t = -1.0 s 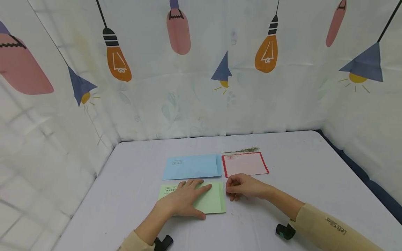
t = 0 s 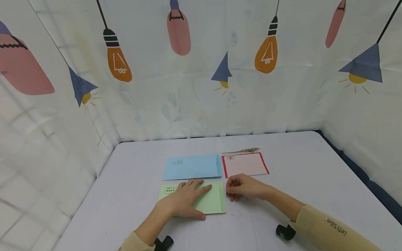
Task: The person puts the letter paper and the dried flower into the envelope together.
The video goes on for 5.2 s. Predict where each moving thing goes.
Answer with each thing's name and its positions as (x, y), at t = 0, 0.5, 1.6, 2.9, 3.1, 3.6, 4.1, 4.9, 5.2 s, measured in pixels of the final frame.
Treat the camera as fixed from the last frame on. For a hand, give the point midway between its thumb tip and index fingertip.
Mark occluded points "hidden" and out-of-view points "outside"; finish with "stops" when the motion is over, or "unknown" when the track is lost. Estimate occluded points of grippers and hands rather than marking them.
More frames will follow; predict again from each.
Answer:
pink letter paper with red border: (245, 165) (245, 165) (245, 165) (245, 165) (245, 165) (245, 164) (244, 157) (231, 166) (223, 166)
right hand: (221, 194) (221, 194) (230, 173) (252, 158) (253, 158) (256, 155) (259, 152) (240, 156) (231, 155)

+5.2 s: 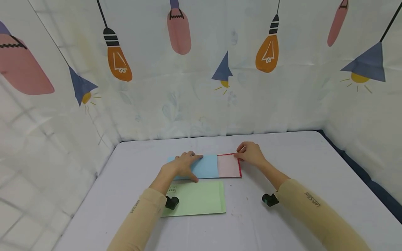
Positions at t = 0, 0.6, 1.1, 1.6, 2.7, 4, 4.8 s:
dried flower sprig: (246, 150) (246, 150) (246, 150) (243, 152) (241, 155) (229, 162) (220, 165)
right hand: (231, 155) (215, 160) (222, 160) (252, 147) (250, 155) (237, 161) (220, 165)

